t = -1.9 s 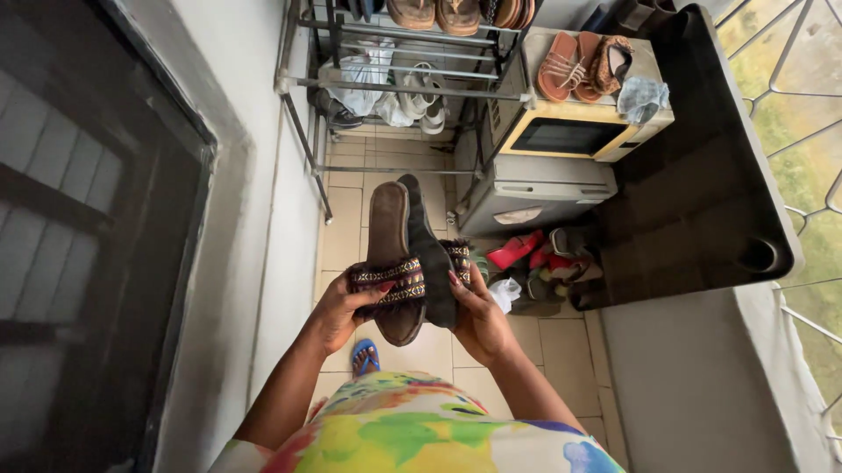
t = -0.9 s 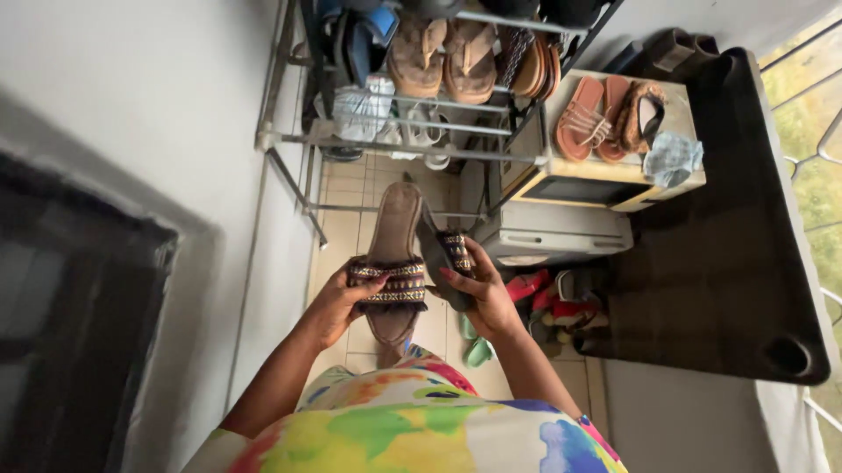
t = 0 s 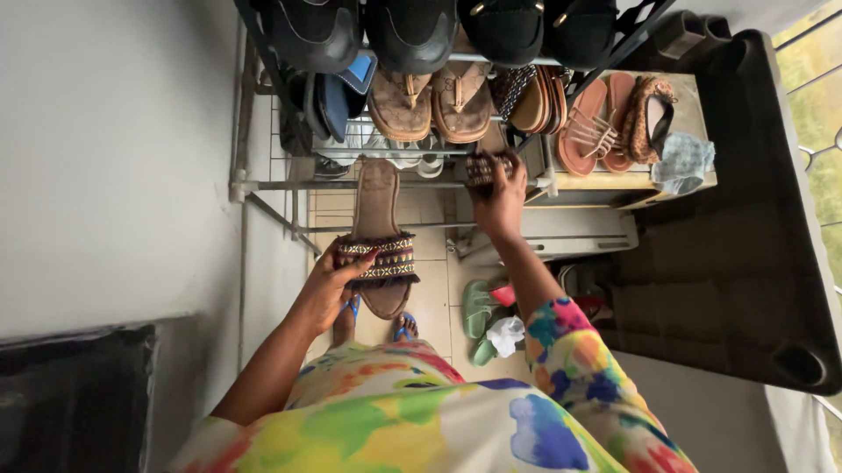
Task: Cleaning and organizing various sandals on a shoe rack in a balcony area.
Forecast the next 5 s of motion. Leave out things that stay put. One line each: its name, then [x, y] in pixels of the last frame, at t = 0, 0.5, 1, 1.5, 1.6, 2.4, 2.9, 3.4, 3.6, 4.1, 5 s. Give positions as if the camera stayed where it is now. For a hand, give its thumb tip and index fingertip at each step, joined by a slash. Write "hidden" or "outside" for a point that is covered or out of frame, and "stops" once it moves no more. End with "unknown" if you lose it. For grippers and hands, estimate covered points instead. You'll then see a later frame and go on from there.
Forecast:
dark slide sandal with patterned strap: [379, 243] [375, 239] [382, 234] [412, 221] [419, 222] [410, 241] [418, 229] [428, 172] [431, 161] [433, 149] [422, 163]
dark slide sandal with patterned strap: [489, 160] [484, 143] [482, 148] [477, 154] stops
left hand: [369, 260]/[364, 244] [363, 258]/[359, 242] [369, 251]/[367, 237] [401, 241]/[399, 225] [410, 239]/[407, 227] [384, 212]/[386, 223] [365, 201]/[378, 206] [360, 229]/[368, 219] [354, 233]/[362, 222] [371, 211]/[377, 205] [399, 179]/[387, 161]
right hand: [470, 186]/[485, 151] [462, 152]/[486, 127] [458, 163]/[491, 133] [452, 253]/[444, 240] [446, 263]/[436, 247] [434, 288]/[422, 280] [440, 285]/[430, 271] [445, 214]/[440, 204] [445, 194]/[442, 186] [438, 175]/[442, 159] [480, 196]/[476, 195]

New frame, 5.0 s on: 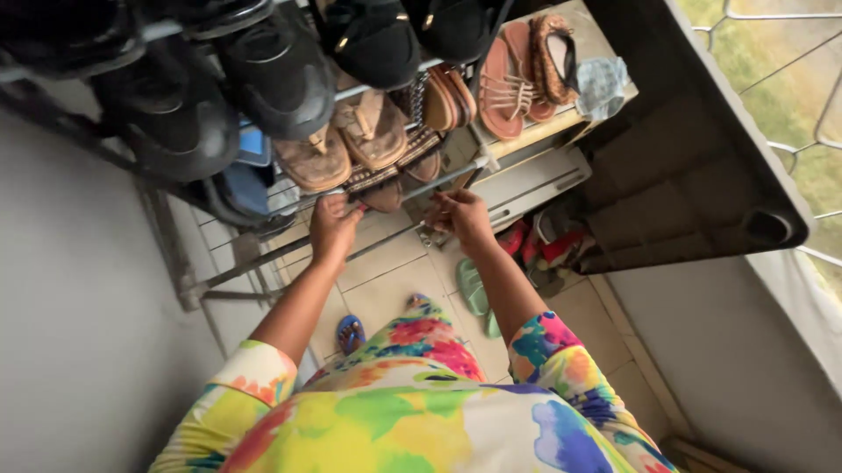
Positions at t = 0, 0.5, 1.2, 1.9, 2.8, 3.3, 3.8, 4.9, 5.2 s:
leopard print ballet flat: [555, 58] [555, 58] [555, 58] [555, 58] [555, 58] [555, 58] [555, 58] [555, 58] [569, 82]
left hand: [361, 211]/[342, 197] [381, 205]/[348, 193] [366, 188]/[335, 187] [365, 172]/[341, 176] [377, 228]/[377, 231] [381, 245]/[386, 255] [386, 309]/[388, 306] [548, 196]/[546, 199] [525, 205]/[523, 208]
right hand: [443, 195]/[439, 194] [437, 168]/[433, 178] [442, 171]/[434, 170] [446, 165]/[433, 169] [480, 206]/[471, 212] [498, 232]/[490, 234] [477, 294]/[467, 294] [599, 143]/[593, 144] [574, 113]/[595, 96]

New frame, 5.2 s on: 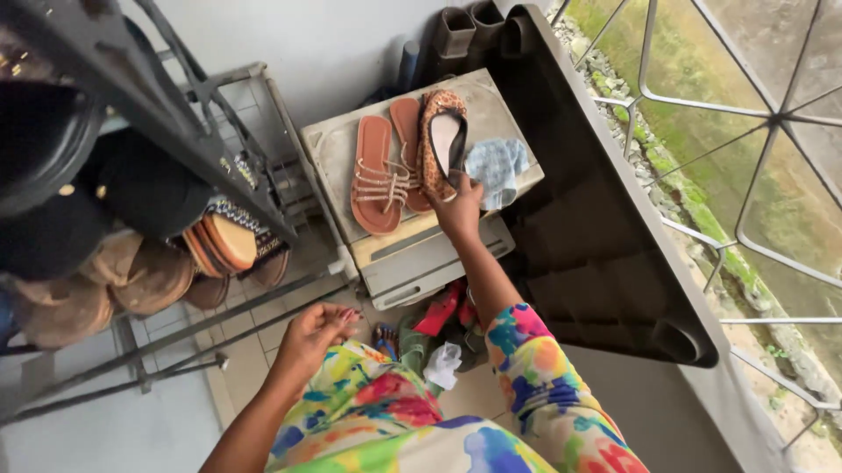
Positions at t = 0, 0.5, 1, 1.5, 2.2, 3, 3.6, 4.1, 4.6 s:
leopard print ballet flat: [445, 141] [448, 133] [501, 126] [509, 132] [504, 124] stops
leopard print ballet flat: [428, 158] [428, 158] [428, 158] [428, 158] [451, 125] [484, 126] stops
left hand: [344, 317]/[349, 315] [351, 274]/[358, 275] [356, 262]/[363, 263] [354, 267]/[359, 267] [332, 268]/[340, 263] [342, 276]/[350, 275] [375, 227]/[371, 222] [373, 213]/[352, 205] [367, 214]/[357, 207]
right hand: [429, 188]/[453, 168] [441, 178]/[461, 175] [512, 165]/[520, 162] [503, 164]/[536, 144] [449, 172]/[463, 153] [503, 165]/[498, 180] [417, 200]/[418, 199] [396, 220]/[387, 221] [376, 212]/[388, 216]

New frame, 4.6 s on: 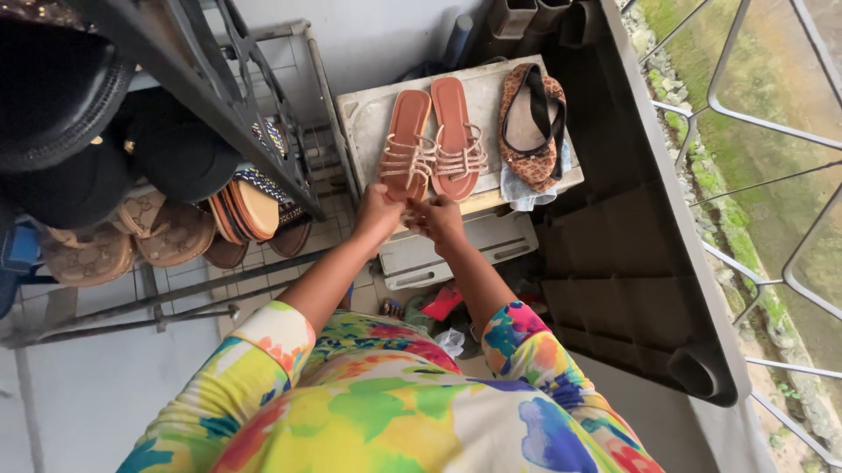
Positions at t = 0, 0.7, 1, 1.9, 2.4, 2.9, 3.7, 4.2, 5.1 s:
tan sandal with thin straps: [407, 147] [401, 177] [402, 207] [364, 239] [374, 253] [389, 354] outside outside outside
tan sandal with thin straps: [455, 138] [455, 138] [455, 138] [454, 141] [480, 208] [486, 373] outside outside outside
left hand: [402, 201]/[392, 192] [429, 213]/[405, 200] [397, 228]/[409, 223] [346, 243]/[389, 238] [354, 260]/[393, 249] [363, 357]/[406, 327] outside outside outside
right hand: [411, 200]/[422, 205] [411, 254]/[415, 247] [462, 210]/[461, 216] [442, 166]/[468, 133] [504, 248]/[496, 211] [537, 374]/[462, 321] outside outside outside

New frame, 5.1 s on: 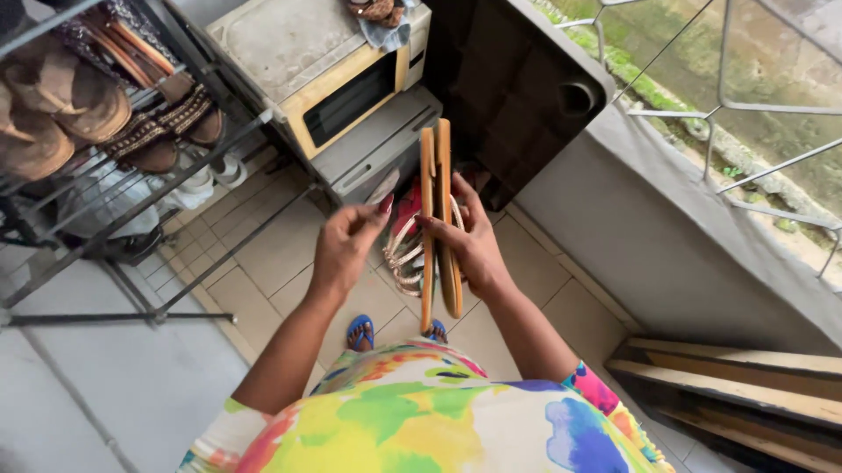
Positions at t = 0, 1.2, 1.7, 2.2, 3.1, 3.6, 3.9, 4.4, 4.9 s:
tan sandal with thin straps: [424, 230] [368, 237] [357, 228] [348, 242] [356, 239] [362, 246] [346, 245] [354, 236] [354, 206]
tan sandal with thin straps: [449, 219] [435, 254] [432, 255] [418, 226] [375, 234] [376, 224] [366, 243] [372, 228] [364, 188]
left hand: [383, 218]/[380, 211] [314, 161]/[310, 139] [297, 151]/[297, 125] [265, 149]/[316, 133] [293, 137]/[328, 119] [309, 137]/[328, 112] [285, 130]/[302, 109] [336, 121]/[335, 120] [270, 127]/[279, 136]
right hand: [427, 222]/[447, 177] [428, 238]/[405, 218] [430, 238]/[406, 224] [396, 234]/[416, 170] [364, 239]/[366, 191] [363, 223]/[367, 175] [353, 253]/[355, 204] [347, 263]/[365, 185] [407, 236]/[417, 192]

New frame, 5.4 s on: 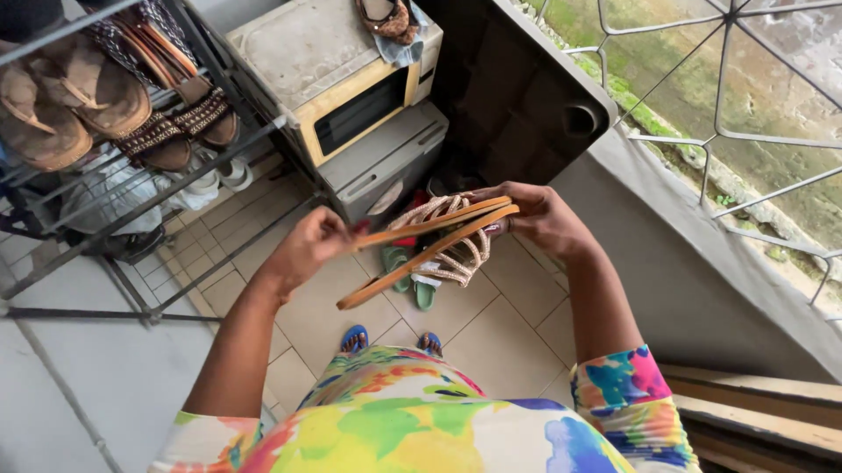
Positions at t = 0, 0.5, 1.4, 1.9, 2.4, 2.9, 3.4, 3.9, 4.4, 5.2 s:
tan sandal with thin straps: [432, 252] [448, 248] [467, 206] [455, 195] [443, 196] [464, 205] [460, 210] [460, 203] [449, 216] [456, 247]
tan sandal with thin straps: [428, 219] [430, 227] [414, 216] [396, 226] [390, 235] [410, 184] [433, 202] [430, 203] [422, 216] [441, 231]
left hand: [352, 237]/[344, 234] [418, 315]/[420, 257] [434, 262]/[439, 252] [361, 209]/[423, 225] [393, 236]/[407, 229] [423, 229]/[387, 198] [439, 237]/[424, 231] [445, 250]/[424, 222] [439, 277]/[421, 240] [415, 304]/[410, 239]
right hand: [488, 225]/[475, 196] [481, 191]/[466, 165] [458, 220]/[474, 203] [458, 214]/[484, 159] [434, 219]/[470, 157] [452, 215]/[450, 205] [453, 212]/[438, 195] [450, 216]/[436, 198] [505, 193]/[509, 164] [492, 228]/[481, 180]

